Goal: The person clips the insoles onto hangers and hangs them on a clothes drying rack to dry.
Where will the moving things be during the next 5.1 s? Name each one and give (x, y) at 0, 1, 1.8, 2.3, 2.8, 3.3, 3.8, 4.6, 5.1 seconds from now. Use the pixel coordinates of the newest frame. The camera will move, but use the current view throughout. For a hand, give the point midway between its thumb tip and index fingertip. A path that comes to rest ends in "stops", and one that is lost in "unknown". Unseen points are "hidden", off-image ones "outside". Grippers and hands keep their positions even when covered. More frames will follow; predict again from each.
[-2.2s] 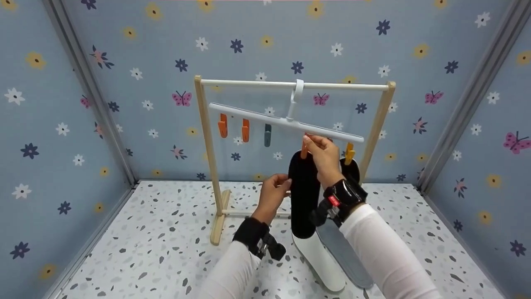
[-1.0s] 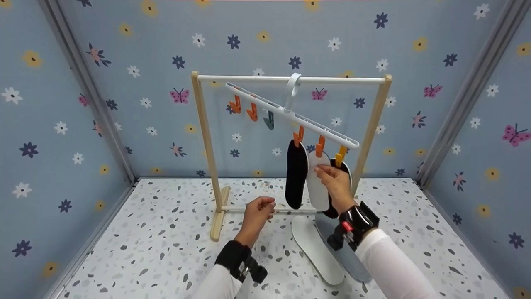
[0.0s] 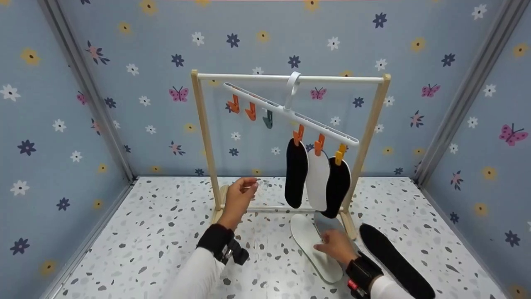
white textured insole: (315, 248) (314, 248) (296, 246) (290, 235) (287, 223) (286, 207) (287, 193) (284, 182) (282, 176)
left hand: (251, 178) (254, 132) (257, 117) (261, 110) stops
right hand: (313, 242) (314, 251) (300, 260) (291, 247) (286, 229) (285, 213) (286, 203) (284, 191) (282, 188)

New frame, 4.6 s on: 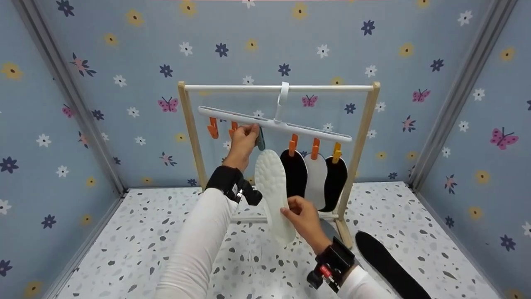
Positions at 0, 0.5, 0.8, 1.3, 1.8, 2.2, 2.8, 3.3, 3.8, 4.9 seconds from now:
white textured insole: (274, 197) (272, 190) (272, 189) (271, 189) (273, 189) (275, 184) (274, 180) (269, 175) (263, 178) (258, 178)
left hand: (252, 123) (252, 124) (252, 124) (252, 124) (254, 125) (253, 126) (256, 129) (258, 139) (257, 152) (245, 159)
right hand: (276, 203) (274, 199) (272, 197) (272, 196) (274, 198) (282, 205) (296, 219) (298, 229) (300, 234) (321, 242)

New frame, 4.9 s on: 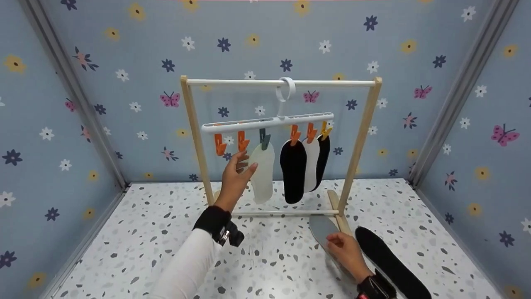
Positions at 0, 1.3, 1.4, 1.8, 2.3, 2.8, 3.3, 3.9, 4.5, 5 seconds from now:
gray insole: (326, 235) (335, 248) (336, 249) (336, 250) (330, 249) (314, 255) (301, 248) (285, 231) (271, 215) (267, 206)
left hand: (247, 153) (231, 126) (232, 126) stops
right hand: (321, 237) (346, 259) (347, 260) (346, 259) (336, 257) (325, 264) (314, 258) (299, 244) (283, 231) (278, 224)

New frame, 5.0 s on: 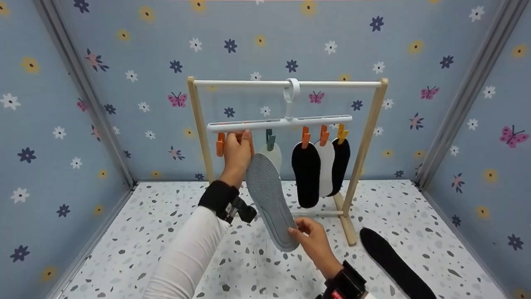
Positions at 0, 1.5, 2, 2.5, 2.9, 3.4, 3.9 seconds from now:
gray insole: (272, 202) (269, 199) (269, 195) (270, 184) (266, 181) (258, 181) (254, 182)
left hand: (242, 128) (245, 132) (245, 132) (246, 133) (247, 135) (245, 145) (242, 153)
right hand: (283, 223) (277, 220) (282, 223) (293, 235) (299, 239) (307, 244) (317, 246)

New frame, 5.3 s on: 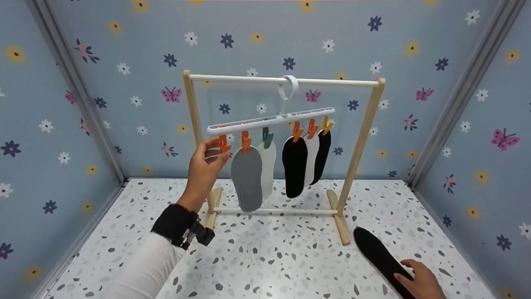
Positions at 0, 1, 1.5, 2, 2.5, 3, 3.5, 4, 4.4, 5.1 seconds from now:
black insole: (387, 263) (386, 264) (386, 267) (379, 265) (364, 262) (342, 260) (323, 257) (304, 251) (286, 244) (262, 233)
right hand: (389, 265) (392, 276) (394, 278) (387, 278) (372, 273) (351, 269) (332, 264) (314, 257) (298, 251) (275, 241)

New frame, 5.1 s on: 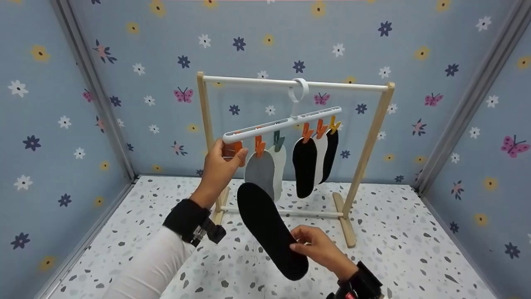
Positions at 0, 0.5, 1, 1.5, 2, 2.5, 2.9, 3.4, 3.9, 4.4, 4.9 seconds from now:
black insole: (271, 231) (264, 222) (263, 219) (260, 218) (257, 217) (255, 216) (256, 217) (256, 215) (254, 214) (252, 213) (246, 192)
right hand: (283, 240) (275, 233) (273, 231) (270, 230) (267, 229) (264, 227) stops

